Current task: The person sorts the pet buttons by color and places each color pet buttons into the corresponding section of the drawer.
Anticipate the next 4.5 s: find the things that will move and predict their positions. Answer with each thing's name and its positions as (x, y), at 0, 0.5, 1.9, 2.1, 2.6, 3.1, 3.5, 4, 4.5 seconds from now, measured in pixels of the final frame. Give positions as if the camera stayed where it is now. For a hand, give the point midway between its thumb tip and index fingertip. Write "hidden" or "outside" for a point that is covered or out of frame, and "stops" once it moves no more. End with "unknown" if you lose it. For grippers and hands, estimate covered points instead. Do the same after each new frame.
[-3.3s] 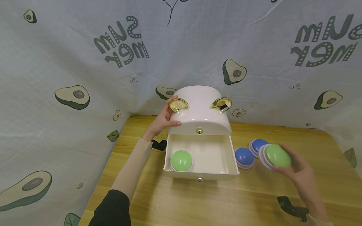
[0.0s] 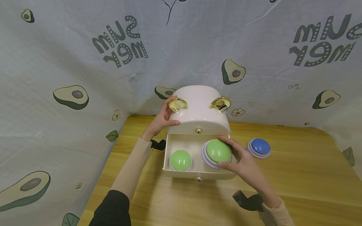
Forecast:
green pet button: (217, 153) (213, 155) (206, 160) stops
right hand: (225, 151) (220, 153) (215, 157) (215, 157) (220, 152) (221, 159) (218, 171) (213, 190) (207, 198)

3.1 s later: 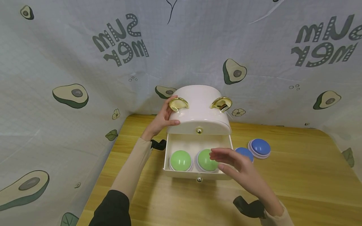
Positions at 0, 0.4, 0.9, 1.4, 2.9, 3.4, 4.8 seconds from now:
white rectangular drawer with gold knob: (200, 158) (200, 158) (200, 158) (200, 158) (201, 157) (200, 154) (199, 144)
right hand: (222, 159) (219, 172) (214, 191) (208, 199) (205, 184) (203, 177) (202, 154)

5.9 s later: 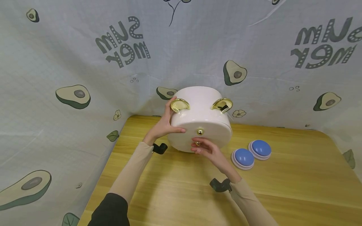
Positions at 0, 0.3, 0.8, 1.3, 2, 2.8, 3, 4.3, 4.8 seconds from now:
right hand: (201, 146) (201, 146) (203, 147) (210, 150) (207, 159) (202, 156) (202, 155) (200, 158) (201, 164)

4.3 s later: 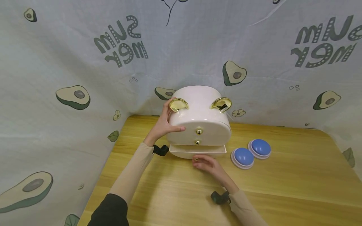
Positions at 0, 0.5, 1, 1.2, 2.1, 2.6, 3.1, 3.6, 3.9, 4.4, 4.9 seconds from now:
white curved drawer with gold knob: (197, 151) (198, 154) (197, 158) (197, 160) (197, 164) stops
right hand: (202, 162) (203, 169) (203, 178) (203, 180) (204, 192) (204, 193) (205, 196) (206, 198) (217, 188) (242, 166) (254, 160)

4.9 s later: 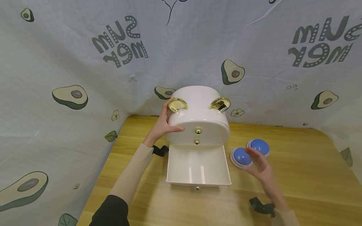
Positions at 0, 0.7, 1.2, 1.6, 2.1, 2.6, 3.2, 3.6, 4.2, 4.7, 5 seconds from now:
blue pet button: (242, 158) (242, 158) (242, 157) (242, 157) (242, 157) (243, 156) (241, 155) (231, 157) (215, 159) (201, 162) (190, 164)
right hand: (254, 159) (256, 158) (255, 158) (252, 157) (251, 157) (253, 156) (252, 154) (242, 156) (225, 158) (209, 162) (198, 163)

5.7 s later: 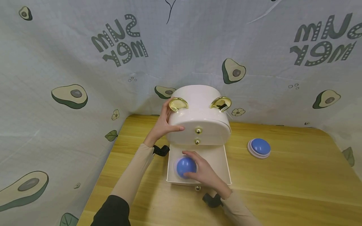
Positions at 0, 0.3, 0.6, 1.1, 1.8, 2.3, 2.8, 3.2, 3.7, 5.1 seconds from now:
blue pet button: (186, 168) (198, 172) stops
right hand: (189, 165) (195, 163) (203, 161) (220, 157) (230, 155) (237, 154) (249, 153) (253, 152) (259, 151) (272, 146)

